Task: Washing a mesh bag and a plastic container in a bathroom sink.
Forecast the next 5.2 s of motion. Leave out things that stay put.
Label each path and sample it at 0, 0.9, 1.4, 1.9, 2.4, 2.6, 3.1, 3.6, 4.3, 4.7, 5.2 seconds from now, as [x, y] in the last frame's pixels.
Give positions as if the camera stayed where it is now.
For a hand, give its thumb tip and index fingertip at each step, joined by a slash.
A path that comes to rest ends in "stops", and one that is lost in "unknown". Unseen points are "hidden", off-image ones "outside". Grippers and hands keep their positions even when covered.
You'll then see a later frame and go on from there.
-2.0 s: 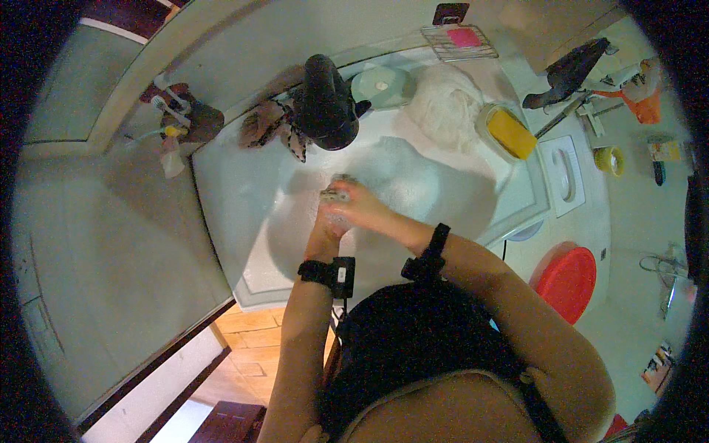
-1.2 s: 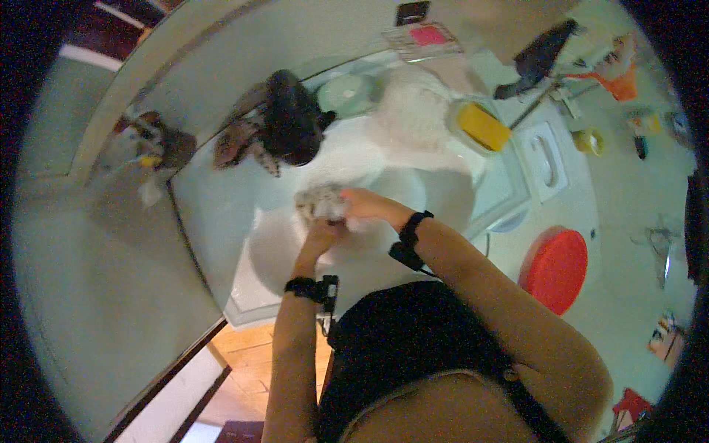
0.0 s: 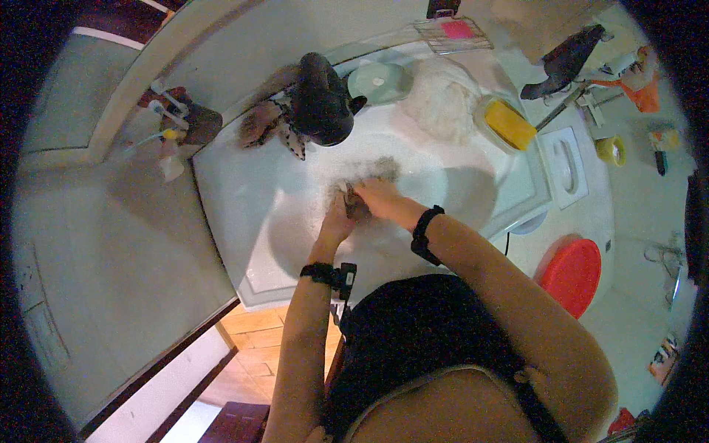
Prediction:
beige mesh bag: [357, 197] [342, 189] [361, 198] [355, 190] [347, 182] [346, 187] [344, 209] [372, 201] stops
left hand: [359, 207]/[343, 185] [290, 198]/[282, 186] [341, 180]/[359, 183] [333, 185]/[340, 179] [306, 196]/[297, 184] [318, 198]/[309, 187] [327, 212]/[318, 190] [358, 193]/[359, 186] [357, 200]/[363, 196] [363, 199]/[364, 203] [356, 202]/[360, 206]
right hand: [362, 196]/[360, 189] [389, 154]/[388, 143] [351, 196]/[352, 188] [367, 164]/[380, 164] [397, 191]/[395, 175] [392, 181]/[384, 164] [366, 203]/[357, 191] [375, 190]/[365, 179] [375, 187]/[375, 186] stops

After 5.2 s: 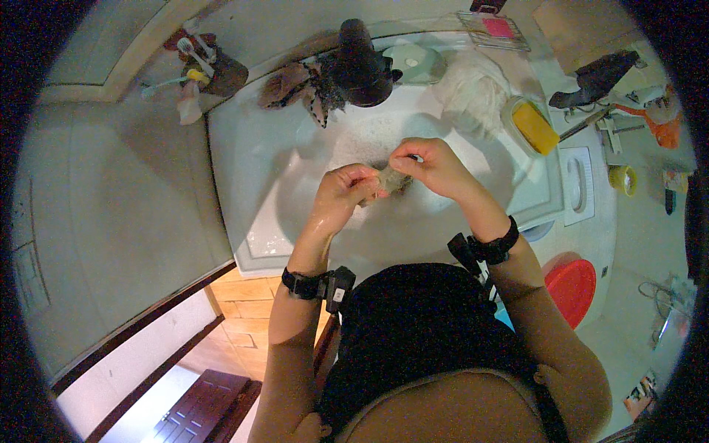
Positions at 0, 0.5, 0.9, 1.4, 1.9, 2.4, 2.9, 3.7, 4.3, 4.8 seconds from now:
beige mesh bag: [390, 181] [374, 192] [377, 176] [363, 182] [362, 188] [357, 184] [369, 182] [388, 178] [398, 174] [398, 166]
left hand: [374, 175]/[377, 181] [360, 155]/[374, 165] [345, 151]/[352, 163] [344, 176]/[333, 176] [342, 175]/[321, 175] [333, 144]/[352, 161] [355, 150]/[377, 155] [354, 147]/[366, 171] [388, 165]/[391, 166] [388, 168]/[397, 151]
right hand: [393, 162]/[394, 159] [365, 171]/[370, 167] [384, 158]/[390, 156] [373, 174]/[366, 170] [370, 182]/[367, 182] [344, 169]/[354, 179] [356, 165]/[355, 160] [388, 124]/[400, 146] [423, 115]/[427, 117] [531, 127]/[532, 104]

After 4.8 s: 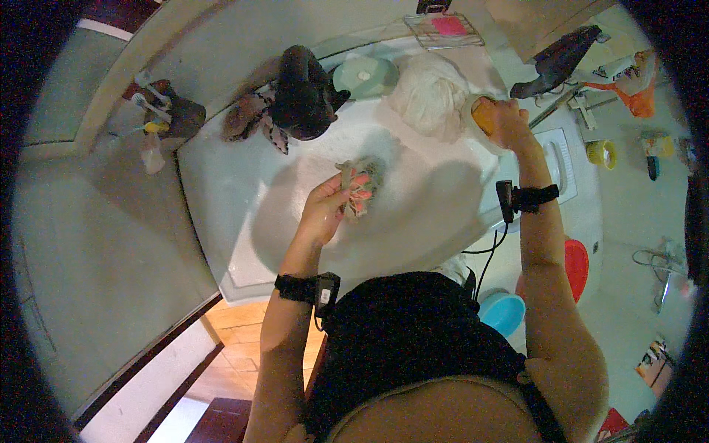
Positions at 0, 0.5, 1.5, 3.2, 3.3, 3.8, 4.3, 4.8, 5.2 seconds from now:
beige mesh bag: [360, 185] [362, 186] [366, 189] [349, 208] [366, 178] [355, 193] [344, 208] hidden hidden
yellow soap bar: [487, 116] [352, 192] [509, 133] [486, 126] stops
left hand: [350, 189]/[357, 170] [304, 165]/[356, 161] [358, 184]/[364, 187] [310, 171]/[325, 180] [323, 166]/[350, 170] [323, 167]/[348, 173] [321, 169]/[340, 171] [286, 157]/[297, 179] [305, 160]/[321, 172]
right hand: [494, 122]/[492, 99] [350, 200]/[335, 169] [467, 110]/[468, 91] [311, 169]/[321, 176] [320, 180]/[328, 180] [331, 162]/[332, 164] [328, 167]/[327, 158] [345, 165]/[352, 171] [319, 195]/[327, 189]

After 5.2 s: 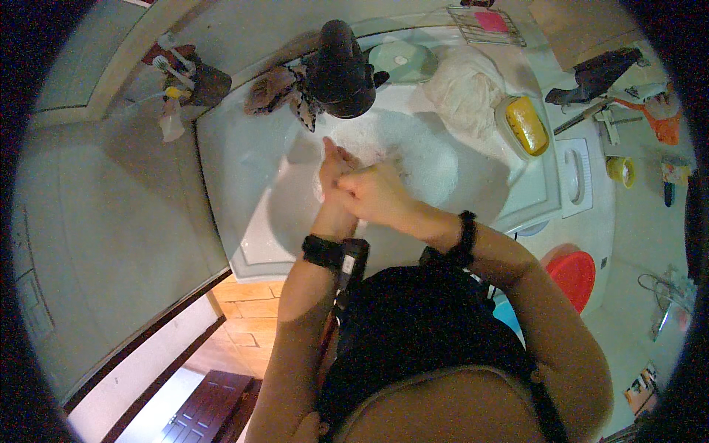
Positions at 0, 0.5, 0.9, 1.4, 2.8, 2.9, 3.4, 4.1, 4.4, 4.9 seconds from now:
beige mesh bag: hidden hidden hidden [359, 183] [358, 181] [351, 180] [362, 171] [379, 194] [386, 164] [359, 190]
left hand: [332, 138]/[349, 152] [340, 144]/[358, 146] [331, 144]/[351, 148] [346, 158]/[353, 165] [349, 162]/[344, 159] [344, 155]/[345, 160] [352, 169]/[350, 164] [339, 146]/[364, 155] [343, 150]/[364, 154] [361, 146]/[383, 149]
right hand: [345, 175]/[354, 170] [349, 150]/[354, 154] [347, 160]/[353, 165] [394, 175]/[393, 168] [370, 165]/[363, 148] [366, 170]/[360, 155] [378, 143]/[371, 142] [345, 148]/[356, 149] [348, 150]/[352, 150] [353, 151]/[355, 146]

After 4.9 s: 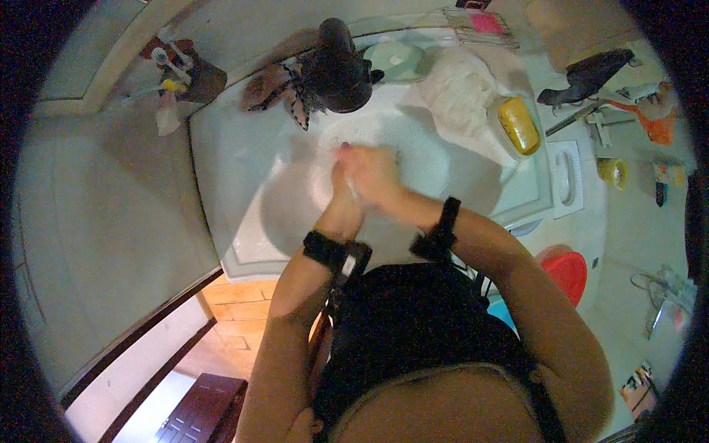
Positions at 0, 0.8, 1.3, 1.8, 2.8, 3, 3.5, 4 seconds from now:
beige mesh bag: [353, 188] [375, 180] [383, 169] [398, 155] [393, 154] [397, 159] [365, 184] [368, 186]
left hand: [356, 144]/[378, 147] [353, 133]/[376, 142] [365, 161]/[360, 157] [335, 176]/[331, 176] [336, 135]/[357, 147] [340, 140]/[366, 140] [349, 142]/[368, 149] [345, 146]/[371, 145]
right hand: [347, 148]/[349, 143] [375, 110]/[373, 114] [382, 157]/[390, 160] [441, 103]/[437, 110] [338, 163]/[359, 167] [348, 144]/[353, 147] [351, 146]/[363, 142] [362, 140]/[365, 125]

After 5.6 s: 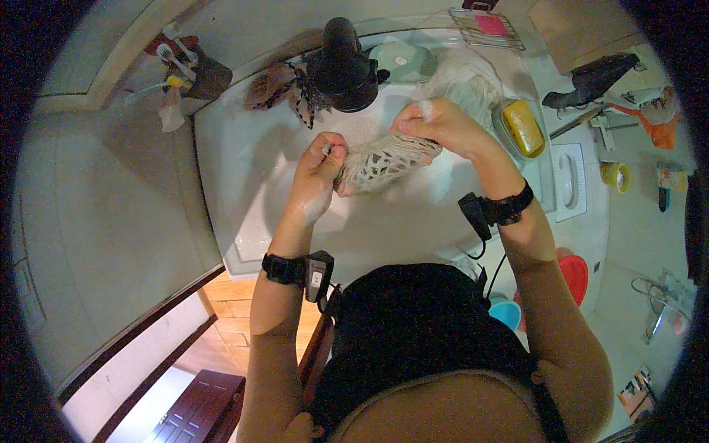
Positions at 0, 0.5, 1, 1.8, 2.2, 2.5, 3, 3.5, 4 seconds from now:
beige mesh bag: [382, 162] [374, 165] [345, 177] [359, 167] [360, 155] [350, 150] [335, 163] [374, 149] [362, 177]
left hand: [341, 144]/[342, 146] [335, 144]/[337, 145] [332, 133]/[350, 148] [354, 137]/[378, 139] [347, 134]/[366, 135] [348, 129]/[375, 131] [300, 139]/[317, 132] [326, 149]/[348, 150] [358, 156]/[373, 149]
right hand: [401, 128]/[400, 132] [401, 144]/[397, 140] [331, 158]/[343, 151] [362, 120]/[371, 130] [348, 140]/[359, 141] [348, 136]/[353, 133] [366, 175]/[364, 149] [363, 139]/[356, 139] [358, 161]/[361, 157]

